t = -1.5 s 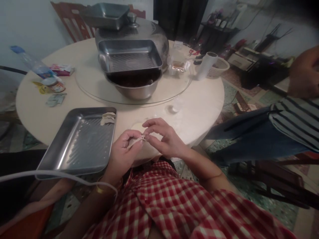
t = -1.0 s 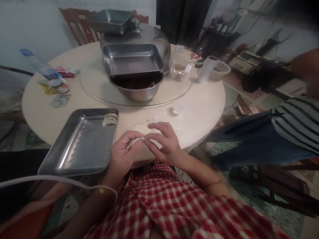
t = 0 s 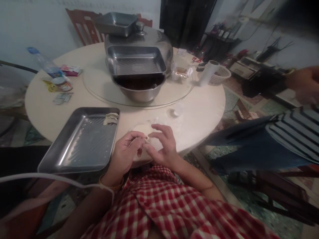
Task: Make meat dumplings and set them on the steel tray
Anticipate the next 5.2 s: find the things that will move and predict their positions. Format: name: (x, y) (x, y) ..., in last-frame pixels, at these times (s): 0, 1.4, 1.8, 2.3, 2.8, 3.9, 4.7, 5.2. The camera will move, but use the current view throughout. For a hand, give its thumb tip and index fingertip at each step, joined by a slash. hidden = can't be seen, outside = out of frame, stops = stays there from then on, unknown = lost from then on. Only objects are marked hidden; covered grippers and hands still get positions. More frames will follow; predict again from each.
folded meat dumpling: (142, 141) (134, 137) (131, 140) (125, 142) (122, 142) (116, 144) (108, 125) hidden
left hand: (143, 137)/(143, 139) (129, 140)/(131, 134) (127, 140)/(129, 137) (117, 145)/(121, 147) (118, 144)/(120, 145) (116, 144)/(119, 140) (106, 123)/(107, 125) (111, 125)/(113, 125)
right hand: (145, 145)/(146, 137) (137, 141)/(131, 130) (134, 142)/(127, 133) (130, 142)/(123, 132) (127, 145)/(118, 137) (119, 147)/(111, 137) (140, 126)/(138, 117) (154, 119)/(153, 109)

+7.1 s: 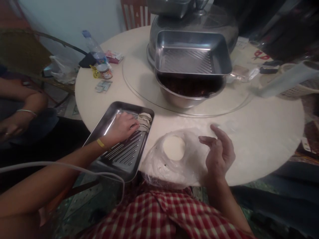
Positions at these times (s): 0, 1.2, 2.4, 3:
left hand: (138, 125)/(136, 126) (134, 128)/(130, 133) (143, 127)/(144, 123) (148, 129)/(149, 129)

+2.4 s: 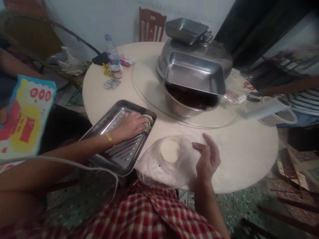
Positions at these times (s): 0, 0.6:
left hand: (145, 127)/(145, 124) (149, 130)/(149, 130)

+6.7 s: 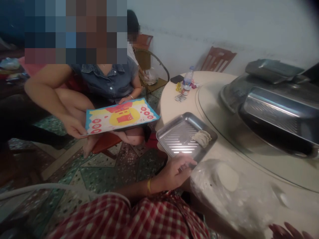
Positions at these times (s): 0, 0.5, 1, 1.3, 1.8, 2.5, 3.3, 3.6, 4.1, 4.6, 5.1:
left hand: (190, 171)/(197, 166) (193, 173)/(199, 169) (197, 158)/(203, 154) (231, 167)/(232, 165) (228, 184)/(226, 179) (219, 182)/(213, 180) (224, 179)/(220, 176) (233, 181)/(225, 179) (249, 187)/(248, 194) (207, 196)/(206, 191) (230, 179)/(225, 181)

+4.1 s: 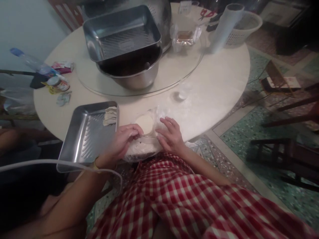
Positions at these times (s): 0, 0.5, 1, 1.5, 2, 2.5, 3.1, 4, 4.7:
round dumpling wrapper: (145, 124) (145, 124) (145, 124) (145, 124) (145, 124) (145, 124) (145, 124) (142, 122) (139, 118)
left hand: (138, 132)/(141, 137) (144, 155)/(145, 150) (138, 134)/(141, 135) (144, 135)/(142, 134) (145, 135)/(143, 134) (144, 134)/(144, 134) (141, 131)/(141, 133) (139, 128)/(138, 127) (133, 122)/(135, 124)
right hand: (158, 137)/(155, 131) (160, 138)/(157, 134) (161, 138)/(158, 133) (160, 138)/(158, 135) (161, 139)/(158, 135) (161, 139)/(158, 135) (161, 138)/(157, 134) (141, 123)/(143, 124) (140, 121)/(144, 120)

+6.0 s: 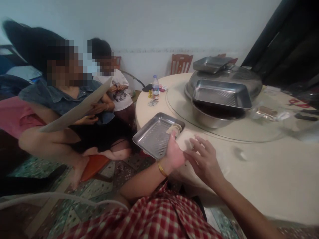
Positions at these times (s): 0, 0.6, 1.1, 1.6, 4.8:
round dumpling wrapper: (185, 141) (185, 142) (186, 145) (192, 147) (179, 126)
left hand: (177, 130)/(195, 132) (175, 130)/(189, 132) (176, 130)/(191, 134) (184, 133)/(199, 136) (174, 116)/(184, 118)
right hand: (188, 154)/(186, 153) (210, 159)/(208, 155) (230, 159)/(227, 155) (244, 130)/(243, 124) (228, 112)/(229, 117)

